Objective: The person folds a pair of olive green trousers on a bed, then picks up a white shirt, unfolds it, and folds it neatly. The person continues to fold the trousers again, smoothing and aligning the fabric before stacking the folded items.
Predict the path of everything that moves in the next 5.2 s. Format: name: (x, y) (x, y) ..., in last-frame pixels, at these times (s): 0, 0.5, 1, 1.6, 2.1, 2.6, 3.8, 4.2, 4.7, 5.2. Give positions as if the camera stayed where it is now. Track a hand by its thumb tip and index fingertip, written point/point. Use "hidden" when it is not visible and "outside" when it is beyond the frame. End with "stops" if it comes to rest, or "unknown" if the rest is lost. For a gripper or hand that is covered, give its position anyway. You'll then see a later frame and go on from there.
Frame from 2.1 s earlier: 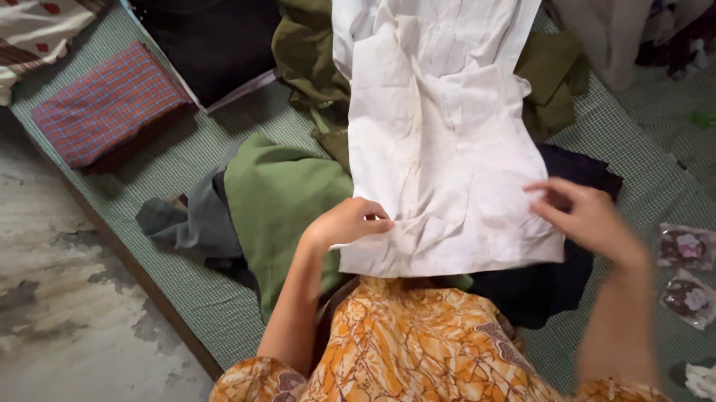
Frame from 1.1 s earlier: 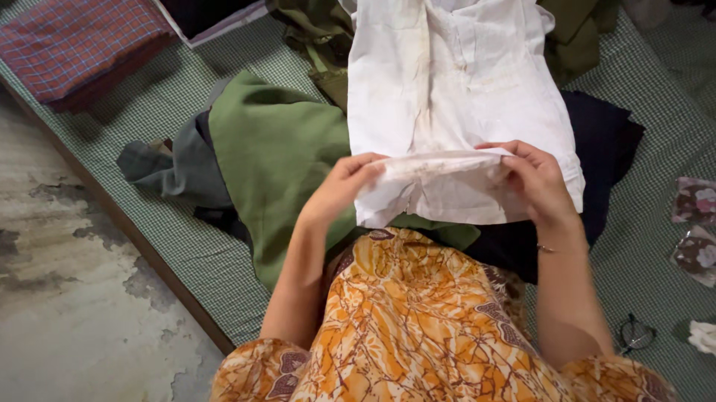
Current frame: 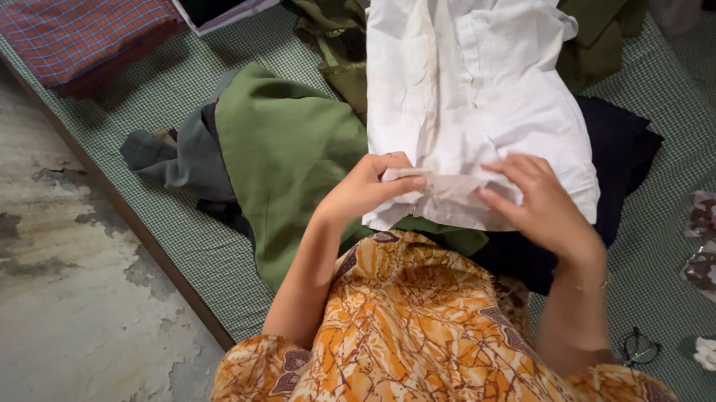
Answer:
white shirt: (468, 76) (479, 80) (481, 82) (466, 80) (449, 52) (448, 59) (453, 67) (454, 72) (459, 83) (460, 78)
left hand: (422, 184)/(420, 185) (432, 183)/(442, 188) (431, 187)/(436, 197) (389, 100)/(369, 76) (372, 48)/(355, 48) (332, 45)/(317, 52) (356, 39)/(344, 37) (357, 51)/(346, 50) (396, 150)/(391, 132) (408, 97)/(403, 93)
right hand: (480, 193)/(485, 161) (460, 192)/(456, 194) (471, 189)/(461, 190) (455, 155)/(453, 148) (450, 65)/(469, 47) (493, 71)/(497, 77) (460, 97)/(464, 97) (452, 147)/(458, 145) (444, 112)/(454, 119) (445, 108)/(457, 116)

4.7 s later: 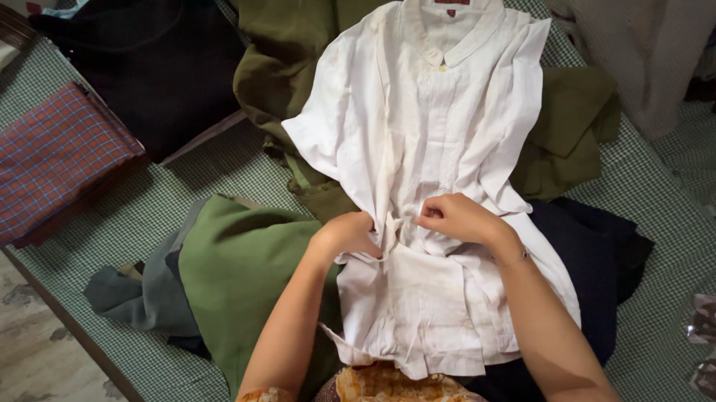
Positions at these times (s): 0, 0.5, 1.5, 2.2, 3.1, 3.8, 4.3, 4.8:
white shirt: (431, 192) (430, 192) (412, 178) (413, 224) (428, 225) (443, 230) stops
left hand: (375, 257)/(370, 233) (381, 211)/(376, 203) (261, 143)/(269, 144) (299, 251)/(278, 224) (426, 108)/(426, 112) (431, 112)/(437, 117) (433, 114)/(436, 121) (430, 117)/(433, 126)
right hand: (419, 223)/(431, 225) (420, 218)/(434, 221) (514, 136)/(509, 139) (484, 216)/(483, 216) (520, 112)/(514, 124) (556, 126)/(544, 128) (555, 126)/(540, 131) (546, 123)/(531, 131)

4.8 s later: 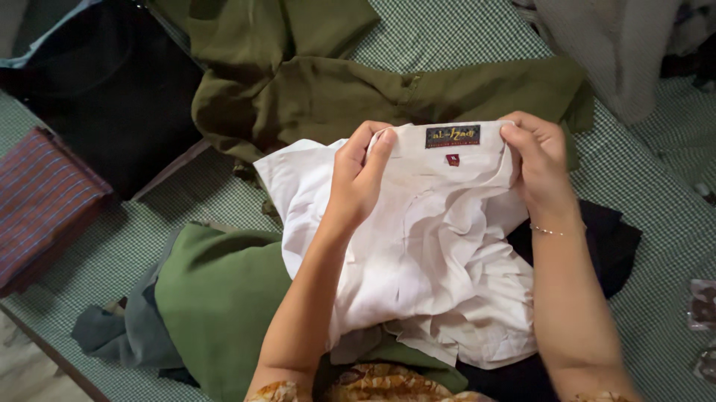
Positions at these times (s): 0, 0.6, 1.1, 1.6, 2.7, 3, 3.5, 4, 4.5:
white shirt: (414, 243) (391, 234) (393, 227) (397, 227) (393, 212) (402, 194) (453, 153) (644, 5) (652, 11)
left hand: (389, 135)/(395, 143) (412, 230)/(405, 188) (410, 273)/(412, 254) (406, 294)/(409, 269) (345, 265)/(337, 246) (356, 239)/(357, 213) (463, 249)/(457, 206) (339, 210)/(327, 190) (322, 188)/(296, 168)
right hand: (508, 127)/(495, 135) (463, 184)/(456, 186) (450, 217)/(443, 219) (449, 236)/(442, 233) (448, 250)/(441, 223) (452, 235)/(453, 190) (502, 178)/(499, 137) (578, 102)/(594, 80) (470, 122)/(509, 82)

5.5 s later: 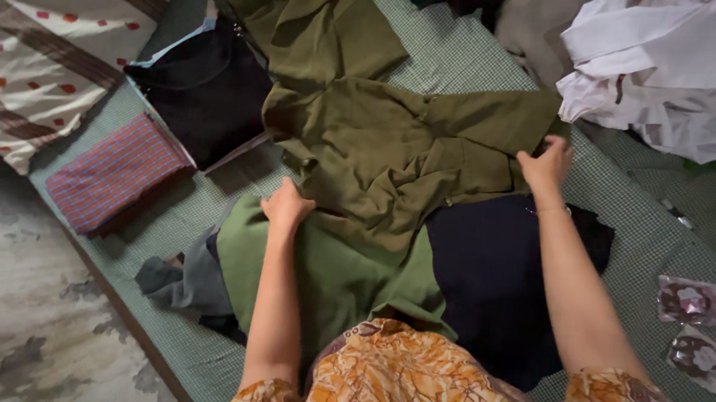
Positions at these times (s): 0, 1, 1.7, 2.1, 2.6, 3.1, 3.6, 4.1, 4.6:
olive green garment: (392, 151) (383, 154) (405, 136) (422, 118) (410, 96) (410, 96) (405, 104) (402, 101) (404, 90)
left hand: (311, 204)/(292, 189) (283, 174)/(264, 156) (344, 85)/(350, 67) (338, 31)/(338, 21) (355, 128)/(345, 104) (350, 173)/(323, 139) (353, 172)/(333, 159) (404, 153)/(389, 115) (363, 136)/(368, 125)
right hand: (522, 151)/(552, 137) (541, 145)/(567, 126) (516, 85)/(524, 70) (572, 26)/(577, 12) (501, 108)/(512, 89) (473, 152)/(485, 134) (497, 172)/(504, 152) (542, 140)/(561, 130) (606, 120)/(608, 110)

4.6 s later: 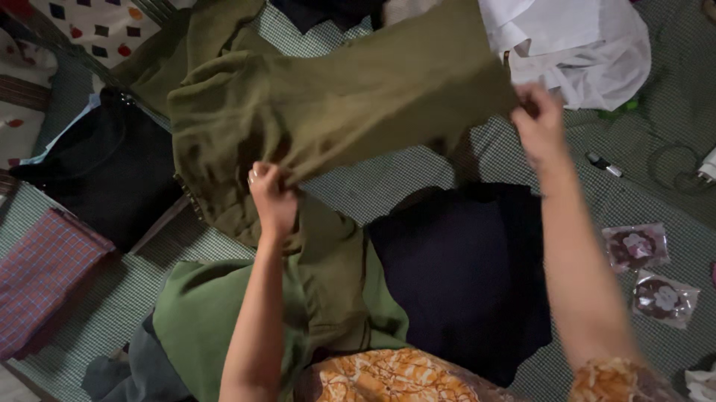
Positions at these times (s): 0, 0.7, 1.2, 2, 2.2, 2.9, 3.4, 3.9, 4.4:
olive green garment: (319, 128) (334, 147) (327, 139) (336, 146) (340, 143) (341, 154) (338, 158) (336, 163) (341, 152)
left hand: (287, 189)/(288, 177) (370, 204)/(359, 180) (407, 183)/(395, 159) (383, 227)/(368, 206) (380, 226)/(368, 210) (275, 97)/(268, 64) (258, 83)/(249, 71) (240, 82)/(235, 62) (233, 66)/(227, 56)
right hand: (510, 112)/(508, 103) (473, 155)/(470, 153) (486, 133)/(491, 131) (483, 120)/(494, 113) (499, 93)/(509, 87) (457, 57)/(485, 18) (481, 21)/(476, 7) (467, 43)/(481, 40) outside

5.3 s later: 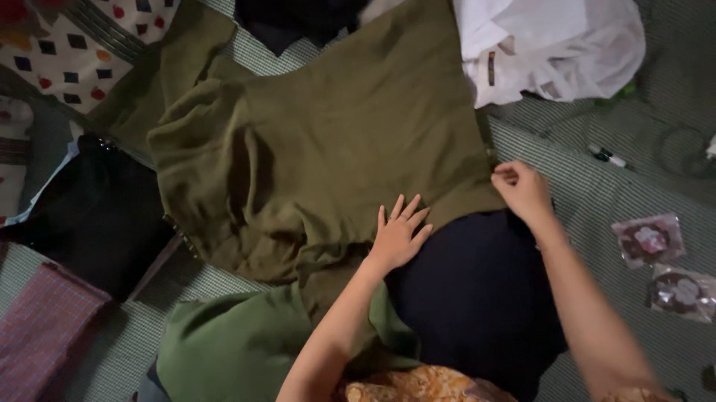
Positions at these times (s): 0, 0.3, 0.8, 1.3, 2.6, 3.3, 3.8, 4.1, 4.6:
white shirt: (548, 45) (548, 45) (548, 45) (548, 45) (548, 45) (525, 39) (530, 51) stops
olive green garment: (324, 156) (325, 163) (324, 165) (324, 166) (324, 170) (319, 169) (320, 166) (323, 166) (327, 180)
left hand: (429, 228)/(426, 210) (453, 227)/(443, 206) (432, 223)/(435, 209) (432, 226)/(433, 220) (436, 232)/(439, 220) (440, 231)/(444, 216) (444, 215)/(448, 204) (401, 236)/(405, 225) (294, 262)/(273, 244)
right hand: (490, 178)/(497, 170) (483, 154)/(493, 162) (484, 137)/(488, 137) (475, 130)/(482, 124) (483, 123)/(482, 104) (526, 87)/(542, 69) (463, 222)/(455, 199) (492, 209)/(481, 194) (451, 217)/(443, 192)

